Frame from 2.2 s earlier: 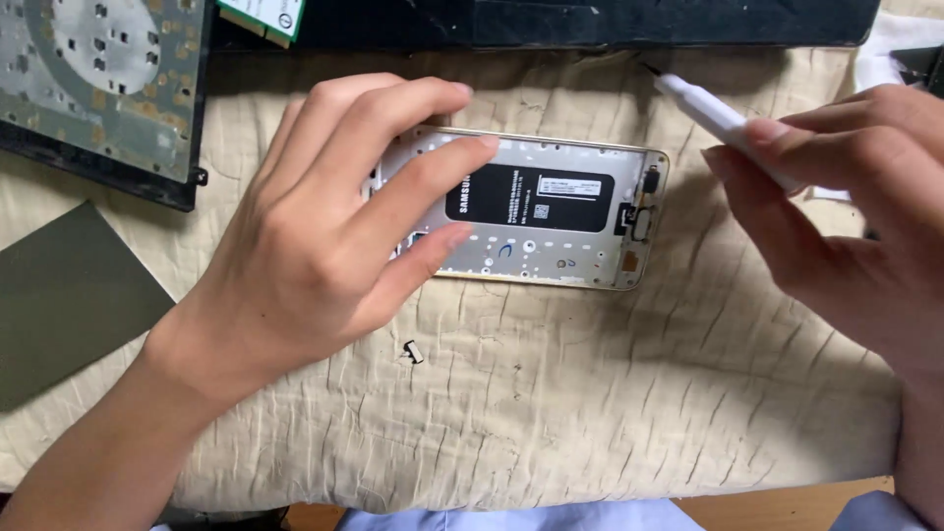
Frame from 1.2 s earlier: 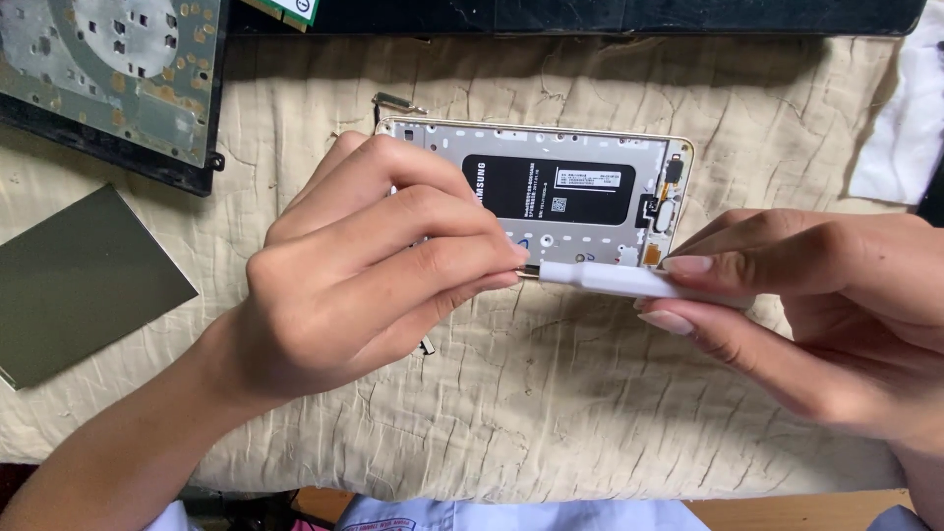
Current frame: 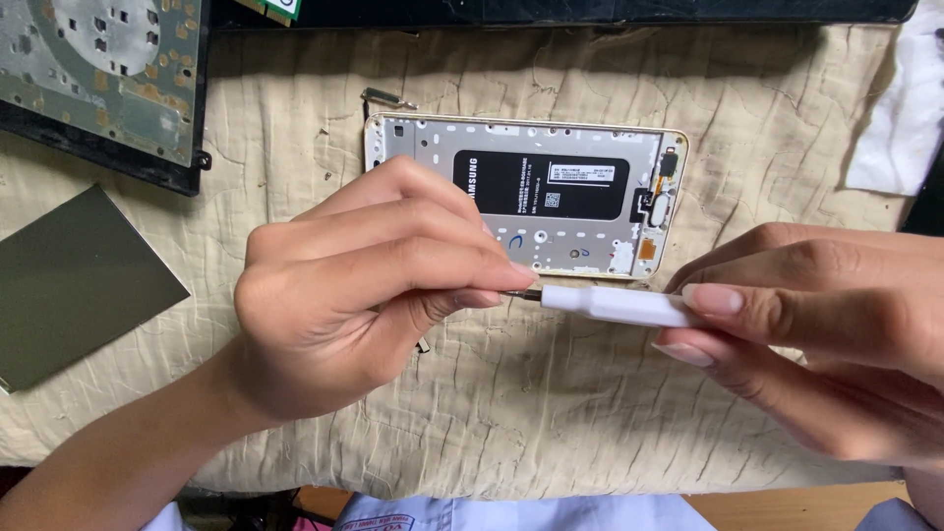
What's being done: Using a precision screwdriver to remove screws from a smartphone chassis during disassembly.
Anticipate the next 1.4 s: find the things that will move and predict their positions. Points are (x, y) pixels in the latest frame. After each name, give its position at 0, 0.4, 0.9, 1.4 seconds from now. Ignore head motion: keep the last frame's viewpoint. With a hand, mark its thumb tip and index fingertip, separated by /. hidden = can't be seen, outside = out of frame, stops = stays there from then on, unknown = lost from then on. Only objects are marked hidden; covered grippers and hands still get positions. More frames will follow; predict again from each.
white precision screwdriver: (634, 307) (627, 294) (618, 286) (617, 287)
left hand: (504, 292)/(524, 271) (504, 281)/(519, 261) (492, 267)/(507, 262) (504, 276)/(512, 255)
right hand: (681, 344)/(684, 284) (673, 324)/(675, 259) (659, 317)/(686, 280) (655, 313)/(689, 276)

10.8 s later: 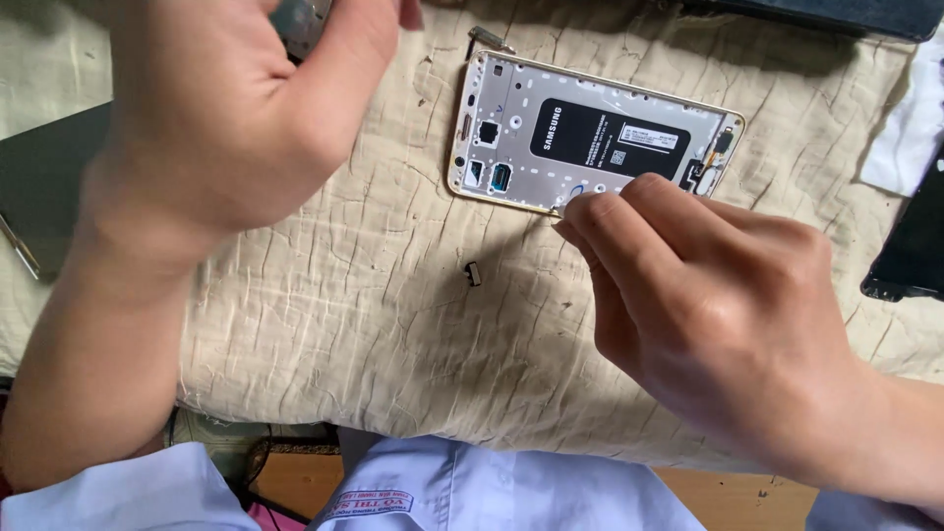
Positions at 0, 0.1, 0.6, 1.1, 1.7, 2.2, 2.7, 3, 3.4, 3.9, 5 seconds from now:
white precision screwdriver: hidden hidden (708, 191) (769, 217) (727, 232) (683, 255) (681, 261) (685, 260) (782, 272) (788, 268) hidden
left hand: (398, 36)/(450, 50) (380, 60)/(426, 65) (364, 55)/(368, 115) (538, 98)/(511, 135) (591, 189)/(558, 163) (596, 221)/(558, 167) (597, 223)/(566, 186) (589, 214)/(567, 190) (608, 249)/(583, 136) (604, 223)/(592, 199) (593, 205)/(593, 195)
right hand: (589, 204)/(604, 250) (581, 205)/(602, 248) (687, 184)/(700, 174) (778, 207)/(760, 201) (731, 240)/(729, 216) (699, 272)/(703, 227) (695, 280)/(696, 232) (704, 283)/(687, 229) (783, 294)/(757, 272) (726, 265)/(763, 257) (698, 245)/(773, 250)

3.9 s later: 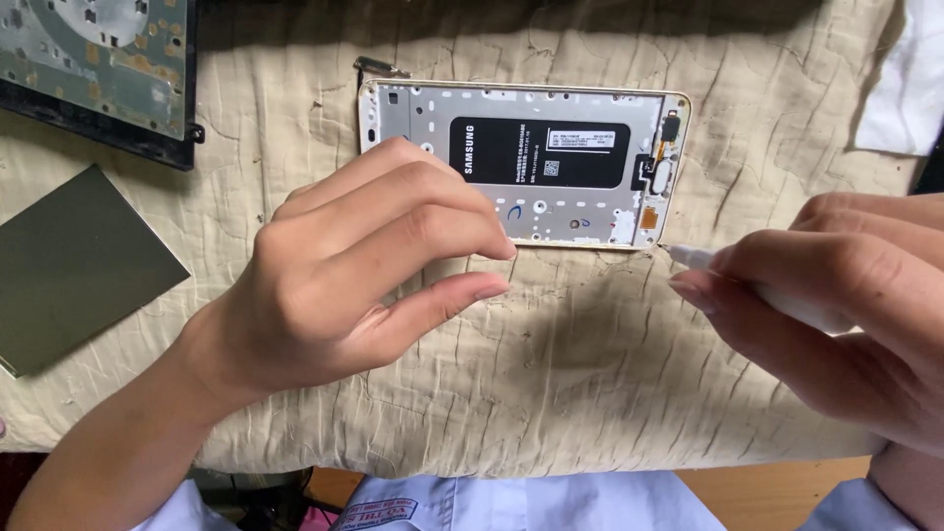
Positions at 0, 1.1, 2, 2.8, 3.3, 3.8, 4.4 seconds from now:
white precision screwdriver: (755, 283) hidden (684, 259) (772, 266) (727, 289) (737, 247) hidden
left hand: (512, 273)/(494, 248) (503, 249)/(500, 239) (724, 278)/(651, 226) (705, 250)/(717, 254) (731, 271)/(697, 264) (659, 256)/(758, 216) (693, 236)/(732, 250)
right hand: (684, 283)/(726, 270) (654, 259)/(743, 255) (631, 277)/(697, 201) (821, 363)/(760, 289) (670, 310)/(768, 317) (722, 299)/(783, 290) (864, 324)/(781, 258)

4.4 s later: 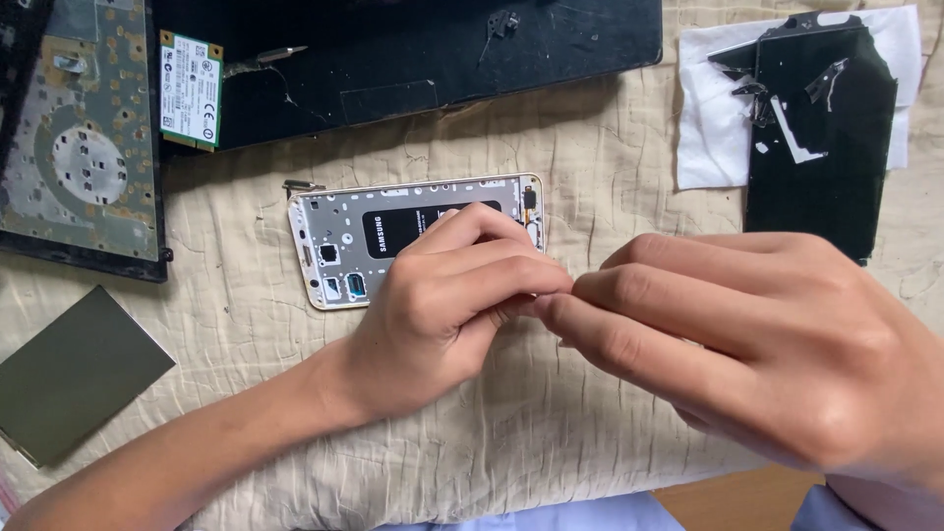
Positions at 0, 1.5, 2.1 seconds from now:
right hand: (599, 341)/(553, 298) (512, 362)/(616, 349) (532, 320)/(602, 324)

